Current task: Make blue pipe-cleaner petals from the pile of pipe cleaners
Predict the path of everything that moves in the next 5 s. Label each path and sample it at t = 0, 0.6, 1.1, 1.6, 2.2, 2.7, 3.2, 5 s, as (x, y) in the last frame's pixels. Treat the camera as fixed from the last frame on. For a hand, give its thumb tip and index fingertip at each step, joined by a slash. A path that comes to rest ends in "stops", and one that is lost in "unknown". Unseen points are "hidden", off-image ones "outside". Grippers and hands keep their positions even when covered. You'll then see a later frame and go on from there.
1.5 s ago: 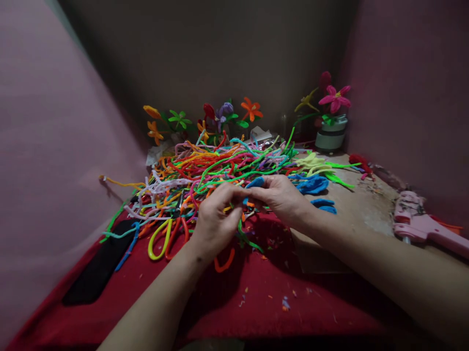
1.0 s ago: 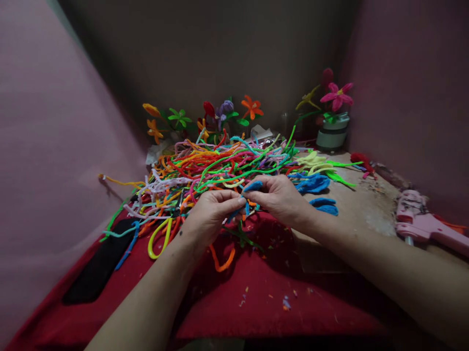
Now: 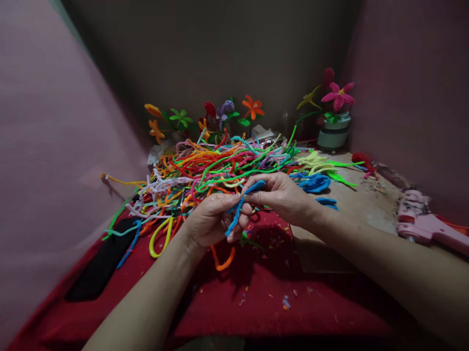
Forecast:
blue pipe-cleaner petal: (245, 195) (246, 190) (249, 189) (246, 187) (245, 198) (245, 204) (251, 196) (316, 206)
left hand: (240, 198)/(248, 212) (236, 186)/(248, 205) (248, 201)/(249, 205) (251, 200)/(250, 212) (255, 199)/(255, 210) (253, 198)/(253, 213) (256, 203)/(253, 211) (248, 184)/(247, 189)
right hand: (245, 198)/(244, 197) (248, 191)/(247, 193) (249, 191)/(250, 198) (247, 188)/(251, 203) (254, 168)/(254, 189) (248, 185)/(250, 194) (255, 173)/(258, 184) (219, 260)/(234, 273)

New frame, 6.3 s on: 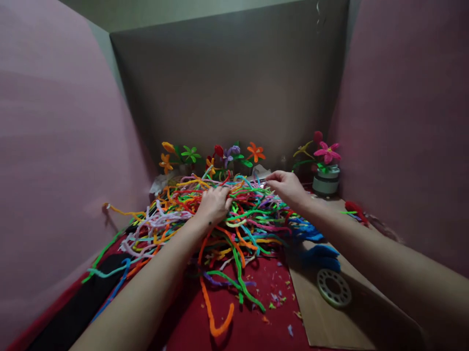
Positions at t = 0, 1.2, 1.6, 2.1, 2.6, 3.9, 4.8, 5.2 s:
blue pipe cleaner: hidden (252, 198) (256, 187) (256, 180) (253, 190) (259, 177) (262, 199) (231, 232)
pale pink pipe cleaner: hidden hidden hidden hidden (252, 183) (276, 151) hidden hidden
left hand: (232, 198)/(232, 194) (244, 207)/(241, 207) (243, 210)/(241, 208) (243, 210)/(241, 208) (250, 203)/(247, 187) (259, 177)/(261, 178) (211, 191)/(213, 188) (229, 229)/(222, 245)
right hand: (270, 183)/(265, 182) (263, 198)/(256, 198) (261, 184)/(259, 188) (265, 179)/(262, 185) (258, 187)/(260, 195) (260, 178)/(261, 186) (270, 201)/(281, 213) (231, 229)/(243, 240)

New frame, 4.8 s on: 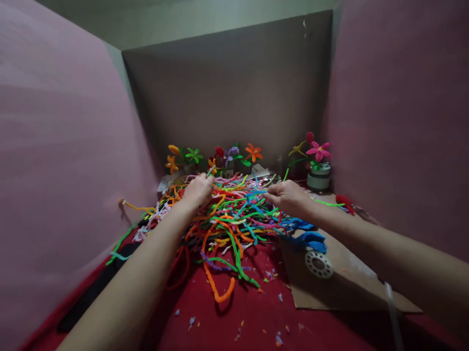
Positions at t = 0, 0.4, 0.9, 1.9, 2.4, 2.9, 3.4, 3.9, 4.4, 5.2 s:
blue pipe cleaner: (257, 193) (230, 219) (201, 249) hidden hidden hidden hidden hidden hidden hidden
left hand: (212, 188)/(214, 185) (228, 216)/(222, 229) (182, 257)/(169, 273) (239, 195)/(240, 189) (234, 209)/(232, 206) (222, 215)/(227, 205) (197, 200)/(196, 192) (203, 207)/(204, 199) (223, 232)/(218, 232) (207, 223)/(211, 221)
right hand: (264, 194)/(273, 204) (229, 217)/(240, 227) (229, 246)/(232, 250) (249, 220)/(240, 206) (249, 225)/(241, 212) (248, 233)/(242, 221) (236, 228)/(228, 204) (234, 183)/(233, 182) (231, 181)/(233, 180) (237, 190)/(235, 187)

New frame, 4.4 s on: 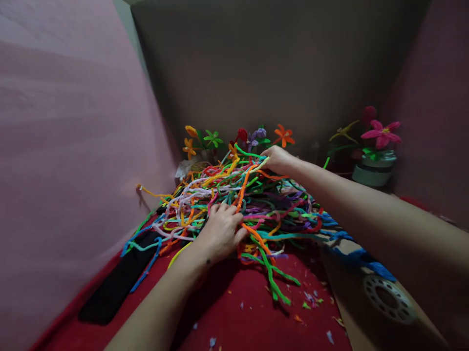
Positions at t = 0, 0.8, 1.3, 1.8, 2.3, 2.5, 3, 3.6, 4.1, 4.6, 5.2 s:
pile of multicolored pipe cleaners: (238, 200) (240, 202) (239, 203) (237, 209) (234, 202) (234, 200) (235, 206) (233, 209) (235, 208) (239, 208) (239, 210)
left hand: (247, 230)/(241, 229) (230, 219)/(234, 216) (243, 233)/(243, 229) (251, 242)/(248, 237) (253, 240)/(250, 236) (252, 240)/(249, 236) (254, 241)/(250, 235) (256, 263)/(251, 261) (261, 290)/(253, 290) (232, 199)/(235, 178) (218, 193)/(218, 189)
right hand: (256, 169)/(260, 168) (265, 181)/(262, 177) (266, 172)/(256, 170) (233, 200)/(228, 186) (242, 169)/(244, 168) (241, 167)/(242, 168) (237, 178)/(236, 155) (239, 212)/(234, 205) (240, 224)/(237, 216) (240, 228)/(235, 222) (238, 236)/(234, 225)

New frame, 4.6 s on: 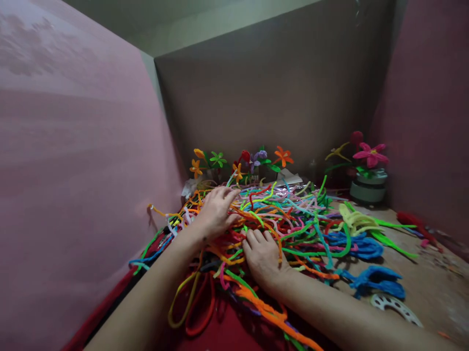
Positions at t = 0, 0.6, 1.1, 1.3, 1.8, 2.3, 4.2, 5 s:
pile of multicolored pipe cleaners: (245, 226) (245, 228) (245, 229) (245, 231) (246, 233) (247, 234) (249, 236) (252, 229)
left hand: (239, 217)/(242, 197) (226, 212)/(225, 207) (233, 257)/(242, 252) (225, 241)/(233, 235) (236, 217)/(238, 214) (233, 251)/(239, 258) (228, 238)/(231, 239) unknown
right hand: (248, 247)/(242, 240) (247, 255)/(241, 244) (243, 261)/(238, 227) (243, 262)/(236, 235) (243, 264)/(234, 243) (243, 271)/(234, 240) (240, 272)/(237, 255) (242, 253)/(240, 224)

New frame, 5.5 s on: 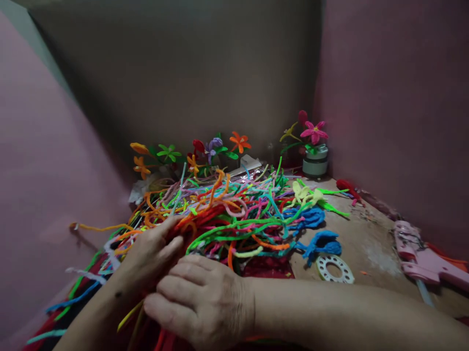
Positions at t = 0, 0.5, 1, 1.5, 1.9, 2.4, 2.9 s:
pile of multicolored pipe cleaners: (204, 231) (209, 225) (208, 222) (200, 228) (193, 229) (207, 215) (206, 215)
left hand: (183, 236)/(190, 223) (187, 210)/(187, 212) (181, 198)/(180, 193) (201, 260)/(201, 224) (186, 217)/(191, 208) (186, 209)/(186, 206) (187, 209)/(185, 207)
right hand: (170, 325)/(151, 307) (180, 311)/(183, 302) (178, 311)/(184, 304) (201, 235)/(193, 237) (227, 204)/(229, 209) (264, 200)/(259, 201) (249, 189)/(249, 189)

